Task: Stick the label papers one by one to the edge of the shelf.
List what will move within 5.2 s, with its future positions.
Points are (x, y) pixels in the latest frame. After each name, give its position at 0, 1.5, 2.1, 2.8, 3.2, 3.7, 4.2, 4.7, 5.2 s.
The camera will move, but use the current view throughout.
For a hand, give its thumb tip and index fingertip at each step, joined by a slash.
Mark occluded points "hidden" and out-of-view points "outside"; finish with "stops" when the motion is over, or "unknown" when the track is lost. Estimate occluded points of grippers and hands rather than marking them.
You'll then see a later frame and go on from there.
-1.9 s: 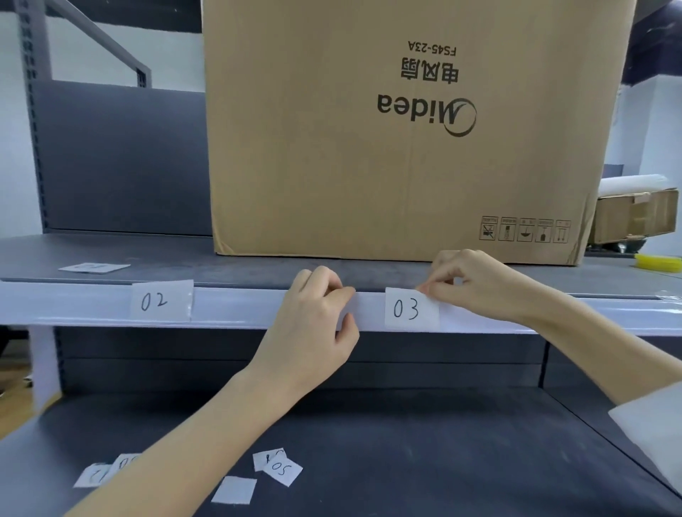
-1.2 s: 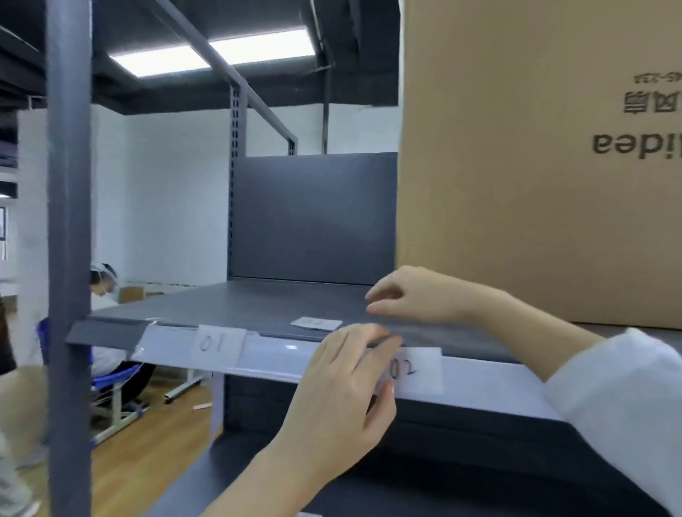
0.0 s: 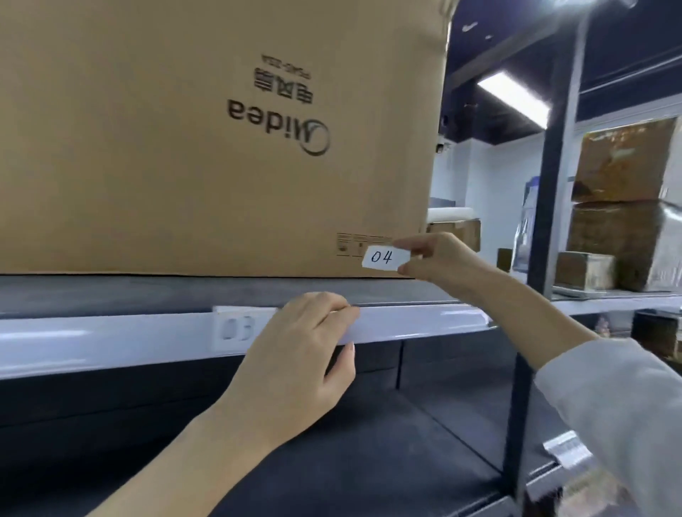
white paper label 04: (386, 258) (428, 301) (427, 315) (424, 316) hidden hidden hidden hidden hidden
left hand: (347, 340)/(352, 314) (414, 296)/(412, 300) (418, 301)/(419, 283) (406, 327)/(403, 302) outside/(173, 489) outside outside outside outside
right hand: (396, 270)/(389, 242) (426, 288)/(429, 287) (429, 299)/(418, 299) (437, 291)/(425, 285) (290, 455)/(279, 461) outside outside outside/(30, 501) outside

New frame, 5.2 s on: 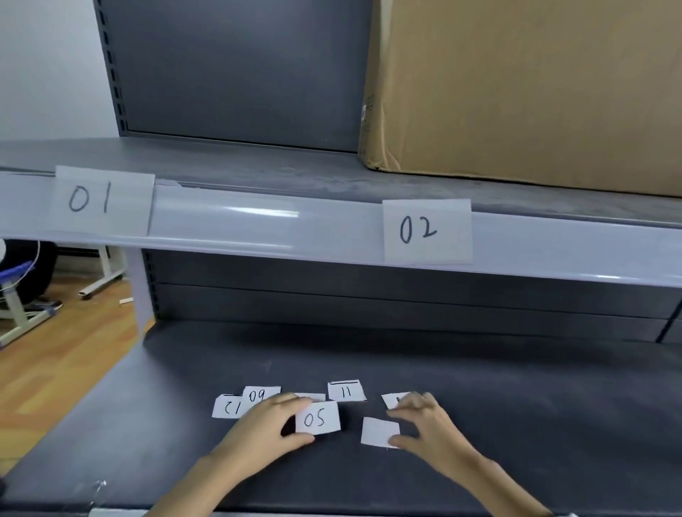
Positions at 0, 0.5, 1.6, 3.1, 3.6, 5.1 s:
white paper label 05: (318, 418) (308, 444) (251, 448) (286, 440) (289, 450) (278, 443)
white paper label 06: (310, 398) (310, 398) (305, 407) (310, 441) (312, 450) (299, 449)
left hand: (319, 425)/(323, 388) (309, 451)/(314, 409) (247, 476)/(253, 429) (285, 455)/(292, 401) (285, 472)/(280, 435) (274, 447)/(279, 400)
right hand: (382, 432)/(380, 398) (410, 454)/(411, 451) (302, 409)/(292, 379) (279, 411)/(281, 395) (323, 397)/(318, 393) (387, 405)/(387, 389)

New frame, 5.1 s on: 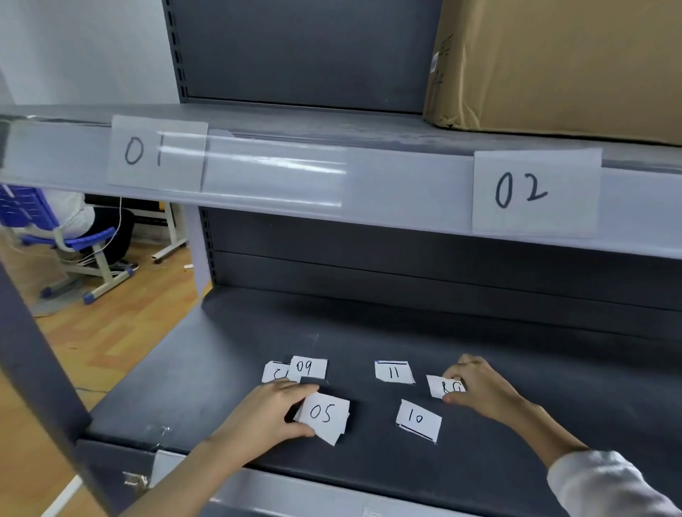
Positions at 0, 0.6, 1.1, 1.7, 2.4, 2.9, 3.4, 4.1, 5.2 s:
white paper label 05: (324, 416) (318, 424) (360, 438) (475, 507) outside outside (255, 450) (243, 444) (223, 482)
white paper label 06: (344, 424) (339, 431) hidden hidden hidden outside (213, 420) stops
white paper label 08: (447, 387) (434, 383) (374, 413) hidden hidden outside (237, 426) (222, 425) (222, 425)
left hand: (320, 419)/(326, 374) (306, 440)/(319, 386) (352, 455)/(364, 404) outside/(468, 469) outside outside/(300, 516) (215, 434)/(220, 408) (178, 504)/(209, 470) (177, 487)/(189, 490)
right hand: (438, 391)/(438, 374) (428, 388)/(427, 372) (373, 432)/(369, 379) outside/(491, 486) outside outside (270, 445)/(264, 437) (261, 433)/(245, 437) (240, 454)/(238, 457)

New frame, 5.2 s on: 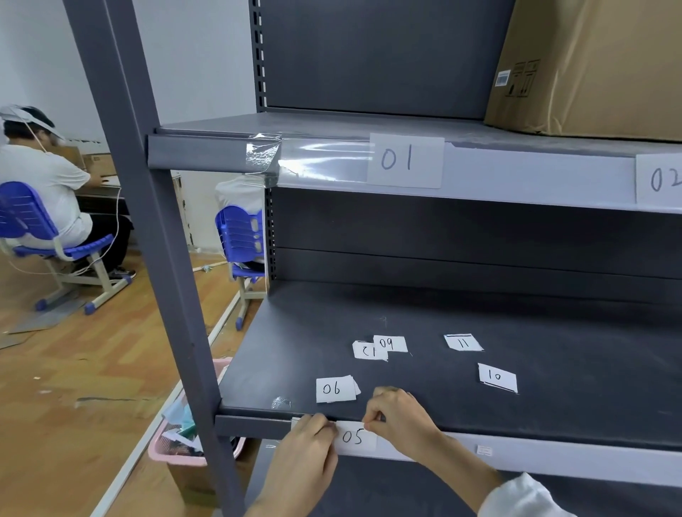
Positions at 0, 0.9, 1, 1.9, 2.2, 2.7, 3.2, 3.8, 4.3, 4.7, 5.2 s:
white paper label 06: (335, 389) (337, 382) (345, 382) (542, 442) (543, 420) (533, 426) (527, 449) (527, 453) (521, 452) stops
left hand: (328, 440)/(330, 445) (330, 437)/(329, 446) (331, 429)/(336, 430) (517, 430)/(529, 428) (513, 516)/(498, 444) (493, 480)/(499, 468) (496, 479)/(499, 469) (490, 477)/(493, 459) (535, 470)/(543, 455) outside outside
right hand: (365, 413)/(361, 416) (342, 389)/(344, 359) (349, 390)/(350, 359) (544, 423)/(556, 436) (553, 405)/(556, 416) (540, 407)/(547, 419) (543, 430)/(538, 441) (538, 432)/(538, 445) (589, 432)/(591, 439) outside outside

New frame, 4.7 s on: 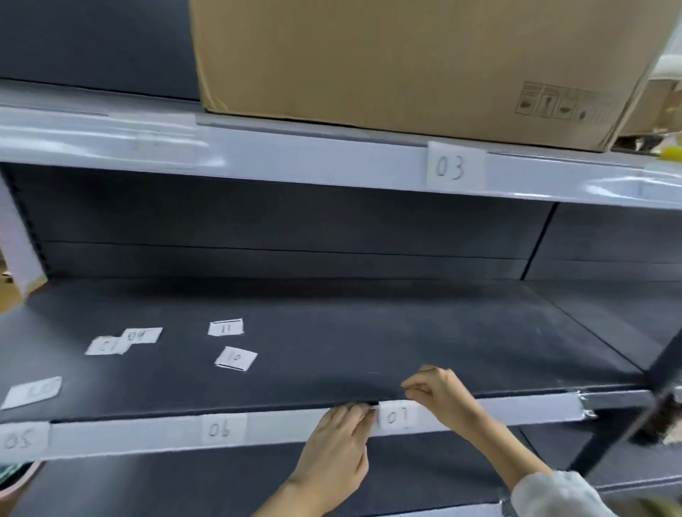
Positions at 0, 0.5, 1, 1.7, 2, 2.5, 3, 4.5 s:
white paper label 08: (32, 392) (32, 392) (32, 392) (32, 392) (32, 392) (32, 392) (37, 392) (590, 473)
left hand: (361, 451)/(373, 427) (375, 397)/(380, 403) (376, 397)/(382, 397) (356, 381)/(355, 374) (214, 445)/(214, 417) outside/(7, 509) outside/(1, 453) (587, 447)/(576, 455)
right hand: (411, 385)/(403, 389) (414, 392)/(401, 398) (416, 393)/(403, 400) (404, 383)/(395, 391) (270, 374)/(262, 371) (36, 392)/(44, 368) (52, 387)/(58, 377) (596, 453)/(601, 459)

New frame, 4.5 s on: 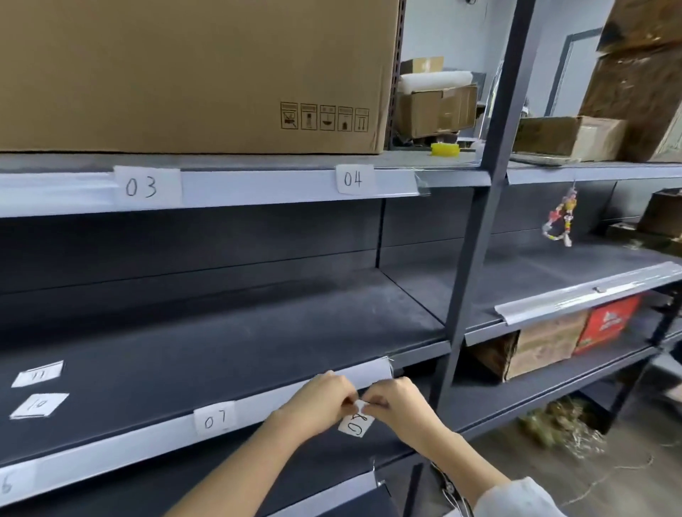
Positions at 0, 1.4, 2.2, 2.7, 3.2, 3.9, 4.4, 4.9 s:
white paper label 08: (357, 421) (350, 354) (350, 375) (350, 378) (340, 381) hidden hidden hidden
left hand: (354, 400)/(349, 409) (328, 403)/(335, 397) (325, 392)/(335, 381) (326, 415)/(334, 400) (267, 411)/(276, 385) outside outside outside
right hand: (361, 403)/(367, 407) (356, 349)/(358, 349) (366, 357)/(362, 366) (366, 356)/(366, 365) (326, 358)/(326, 368) (45, 457)/(56, 454) (22, 411)/(37, 382) (34, 398)/(34, 378)

